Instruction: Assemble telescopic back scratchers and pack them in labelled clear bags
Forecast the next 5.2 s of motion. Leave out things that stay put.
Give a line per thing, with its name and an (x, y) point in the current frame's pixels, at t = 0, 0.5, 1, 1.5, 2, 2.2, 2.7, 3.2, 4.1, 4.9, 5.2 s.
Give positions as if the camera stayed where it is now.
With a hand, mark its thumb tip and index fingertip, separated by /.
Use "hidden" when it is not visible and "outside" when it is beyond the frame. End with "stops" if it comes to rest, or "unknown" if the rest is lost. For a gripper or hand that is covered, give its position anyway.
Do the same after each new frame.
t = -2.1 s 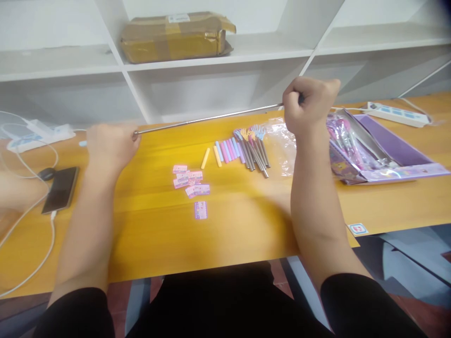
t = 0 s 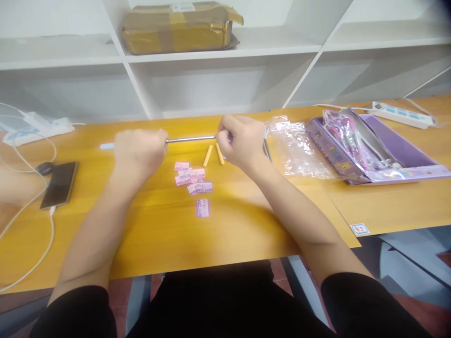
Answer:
blue telescopic back scratcher: (176, 140) (175, 141) (174, 141) (177, 163) (182, 164) (188, 170) (189, 168) (189, 168) hidden (204, 151) (234, 118)
clear plastic bag: hidden hidden hidden hidden hidden hidden hidden hidden (202, 148) (175, 118) (152, 114)
left hand: (157, 146)/(157, 152) (155, 148)/(158, 154) (155, 149)/(158, 155) (179, 163)/(183, 171) (187, 160)/(188, 168) (194, 167)/(191, 169) stops
right hand: (224, 132)/(217, 133) (225, 132)/(220, 135) (226, 130)/(220, 132) (196, 156)/(198, 160) (197, 156)/(196, 158) (198, 163)/(199, 165) (227, 133)/(220, 135) unknown

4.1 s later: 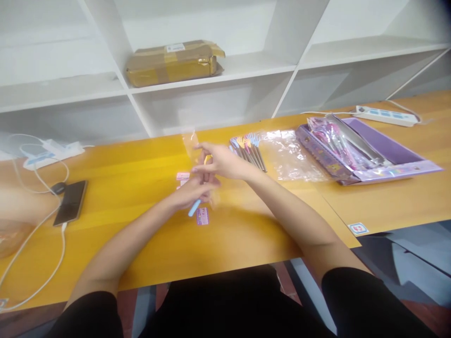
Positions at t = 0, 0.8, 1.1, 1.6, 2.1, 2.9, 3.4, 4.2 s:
blue telescopic back scratcher: hidden (200, 164) (222, 134) (220, 161) (222, 156) (215, 158) (193, 142) (196, 149)
clear plastic bag: (197, 161) (173, 138) (154, 136) (94, 138) (108, 141) (109, 135) (89, 133) (122, 146)
right hand: (191, 169)/(192, 152) (187, 152)/(196, 162) (221, 112)/(209, 128) (198, 158)/(212, 180) (201, 150)/(209, 171) (196, 157)/(196, 155) (209, 144)/(222, 156) (201, 149)/(214, 161)

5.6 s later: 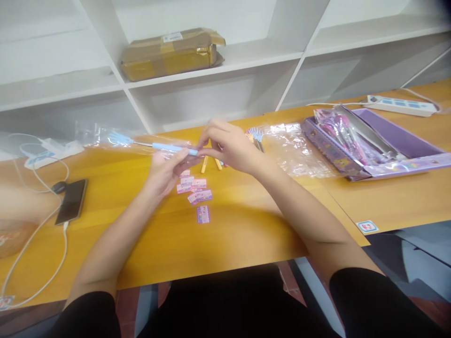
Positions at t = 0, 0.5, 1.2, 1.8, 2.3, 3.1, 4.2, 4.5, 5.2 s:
blue telescopic back scratcher: (151, 146) (145, 139) (171, 144) (184, 133) (180, 123) (179, 123) (174, 120) stops
clear plastic bag: (135, 143) (135, 136) (168, 142) (178, 125) (172, 111) (170, 110) (165, 106) stops
left hand: (191, 148)/(190, 146) (198, 154)/(196, 152) (194, 151)/(192, 152) (196, 152)/(198, 149) (206, 172)/(200, 147) (207, 170)/(200, 150) (198, 160)/(196, 139) stops
right hand: (196, 152)/(202, 150) (195, 165)/(200, 154) (202, 169)/(203, 171) (195, 164)/(201, 163) (195, 162)/(201, 159) (195, 162)/(202, 158) (190, 162)/(212, 160) (190, 160)/(208, 164) (190, 156)/(208, 164)

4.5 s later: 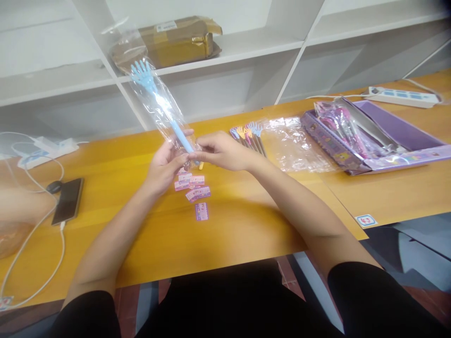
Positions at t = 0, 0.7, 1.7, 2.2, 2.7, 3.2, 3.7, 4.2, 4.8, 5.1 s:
blue telescopic back scratcher: (167, 114) (167, 114) (169, 118) (169, 120) (173, 124) (175, 122) stops
clear plastic bag: (157, 99) (157, 97) (160, 102) (161, 107) (166, 109) (168, 109) stops
left hand: (193, 155)/(191, 134) (195, 155)/(191, 133) (193, 157)/(192, 136) (189, 157)/(190, 137) (196, 156)/(193, 138) (197, 159)/(194, 141) (198, 159)/(194, 141) stops
right hand: (186, 156)/(205, 161) (186, 153)/(204, 161) (189, 147)/(202, 161) (190, 145)/(205, 159) (192, 151)/(202, 160) (197, 158)/(204, 163) stops

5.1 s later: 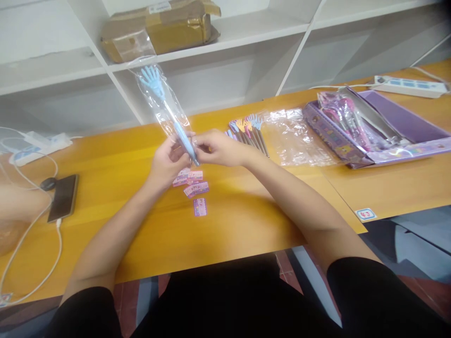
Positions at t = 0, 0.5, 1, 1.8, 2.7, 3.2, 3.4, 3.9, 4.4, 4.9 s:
blue telescopic back scratcher: (171, 115) (171, 114) (171, 115) (172, 117) (173, 119) (169, 132) (168, 154) (160, 180) (160, 181) (164, 183)
clear plastic bag: (163, 100) (162, 97) (161, 97) (162, 99) (164, 102) (160, 115) (159, 139) (154, 165) (154, 164) (160, 165)
left hand: (197, 156)/(193, 136) (194, 158)/(191, 137) (195, 156)/(194, 138) (196, 158)/(195, 137) (195, 158)/(197, 141) (174, 141)/(176, 136) (156, 124)/(155, 125) (138, 115)/(140, 123) (137, 116)/(122, 109) (138, 121)/(154, 125)
right hand: (195, 156)/(200, 161) (195, 157)/(199, 162) (196, 156)/(201, 162) (200, 156)/(203, 161) (201, 156)/(206, 159) (200, 162)/(199, 169) (193, 179)/(193, 184) (188, 194)/(187, 199) (205, 190)/(203, 182) (205, 186)/(205, 182)

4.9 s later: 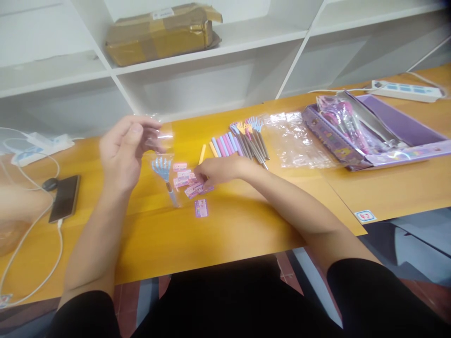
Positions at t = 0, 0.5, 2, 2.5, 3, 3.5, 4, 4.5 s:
blue telescopic back scratcher: (168, 183) (169, 185) (178, 193) stops
clear plastic bag: (164, 165) (167, 169) (178, 178) stops
purple label card: (205, 185) (194, 114) (173, 147) (172, 158) stops
left hand: (143, 123)/(159, 126) (139, 127)/(164, 125) (131, 134)/(179, 130) (135, 136)/(178, 130) (130, 136)/(176, 128) (127, 135)/(174, 126) (126, 136)/(175, 125) (131, 138)/(177, 127)
right hand: (207, 187)/(206, 183) (202, 121)/(217, 115) (202, 133)/(184, 141) (198, 145)/(179, 146) (197, 150)/(171, 147) (198, 145)/(184, 147) (197, 144)/(182, 144) (194, 147)/(181, 141)

